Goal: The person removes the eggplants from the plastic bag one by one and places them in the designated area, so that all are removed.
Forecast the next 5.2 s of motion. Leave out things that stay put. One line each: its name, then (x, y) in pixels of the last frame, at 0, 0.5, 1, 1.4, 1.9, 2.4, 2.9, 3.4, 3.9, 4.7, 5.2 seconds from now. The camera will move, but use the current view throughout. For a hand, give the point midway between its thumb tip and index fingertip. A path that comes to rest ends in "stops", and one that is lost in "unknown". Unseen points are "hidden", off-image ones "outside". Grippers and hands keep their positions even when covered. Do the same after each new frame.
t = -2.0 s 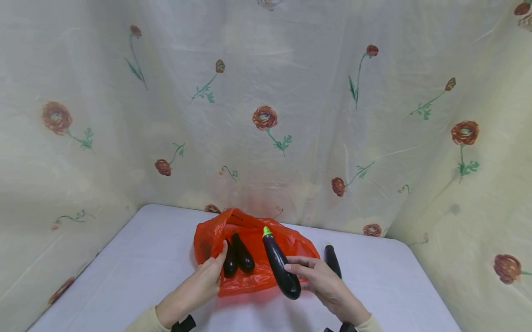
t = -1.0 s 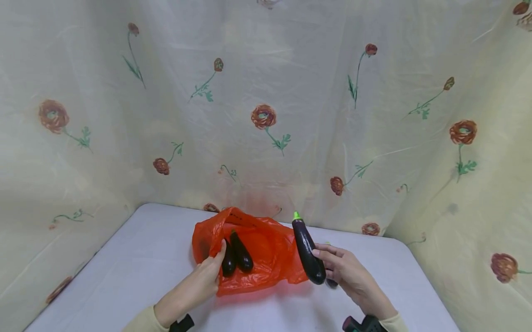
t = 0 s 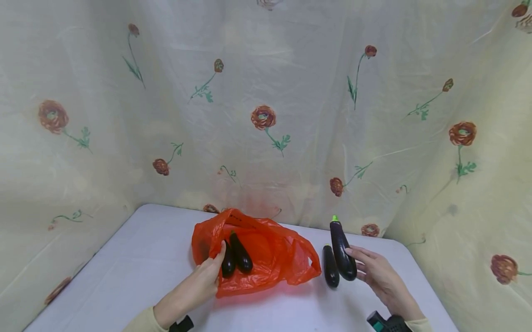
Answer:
dark purple eggplant: (343, 250) (352, 254) (355, 260) (355, 263) (355, 268) (354, 270) stops
right hand: (347, 243) (357, 247) (360, 252) (359, 255) (358, 259) (357, 261) (355, 261) (355, 260) (357, 260) stops

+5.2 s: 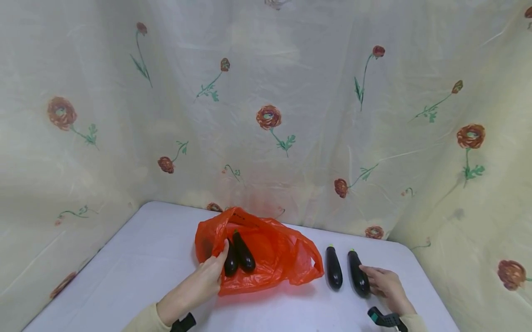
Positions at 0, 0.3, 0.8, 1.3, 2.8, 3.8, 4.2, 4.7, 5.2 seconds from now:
left hand: (235, 252) (236, 253) (235, 253) (236, 253) (235, 250) (234, 241) (232, 244) stops
right hand: (363, 261) (365, 261) (369, 258) (369, 253) (348, 232) (320, 232) (302, 233) (275, 230) (267, 228)

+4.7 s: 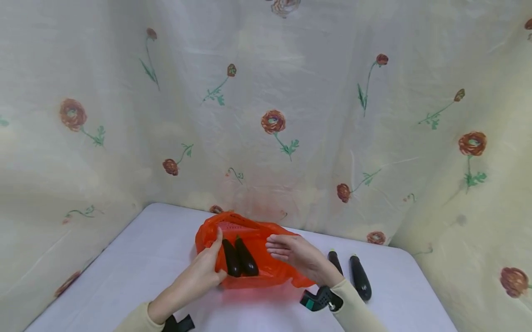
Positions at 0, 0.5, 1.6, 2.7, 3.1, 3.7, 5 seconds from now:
right hand: (278, 233) (271, 230) (261, 229) (254, 241) (250, 246) (250, 249) (259, 249)

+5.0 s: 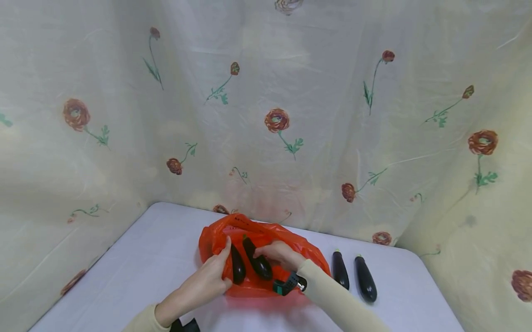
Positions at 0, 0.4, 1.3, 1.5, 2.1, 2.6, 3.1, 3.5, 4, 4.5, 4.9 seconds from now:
dark purple eggplant: (258, 259) (261, 261) (272, 270) (275, 273) (289, 281) (307, 285) (330, 282) (348, 282) (367, 281) (385, 280) (388, 281)
right hand: (262, 249) (267, 252) (277, 257) (280, 260) (293, 266) (312, 270) (333, 268) (351, 269) (366, 269) (382, 268) (386, 270)

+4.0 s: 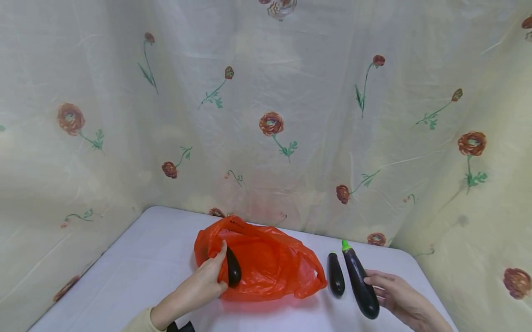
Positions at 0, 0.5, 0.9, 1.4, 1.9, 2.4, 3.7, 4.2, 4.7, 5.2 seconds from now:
dark purple eggplant: (361, 281) (378, 278) (381, 279) (384, 283) (383, 284) (382, 285) (380, 290) stops
right hand: (361, 269) (376, 269) (381, 270) (385, 271) (383, 274) (383, 276) (384, 266) (377, 263) (376, 260) (362, 262)

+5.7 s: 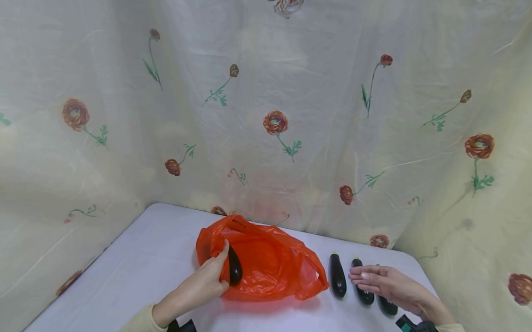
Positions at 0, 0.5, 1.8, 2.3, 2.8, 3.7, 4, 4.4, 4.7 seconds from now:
right hand: (356, 266) (343, 266) (296, 258) (281, 251) (267, 251) (254, 253) (251, 250) (248, 251) (242, 250)

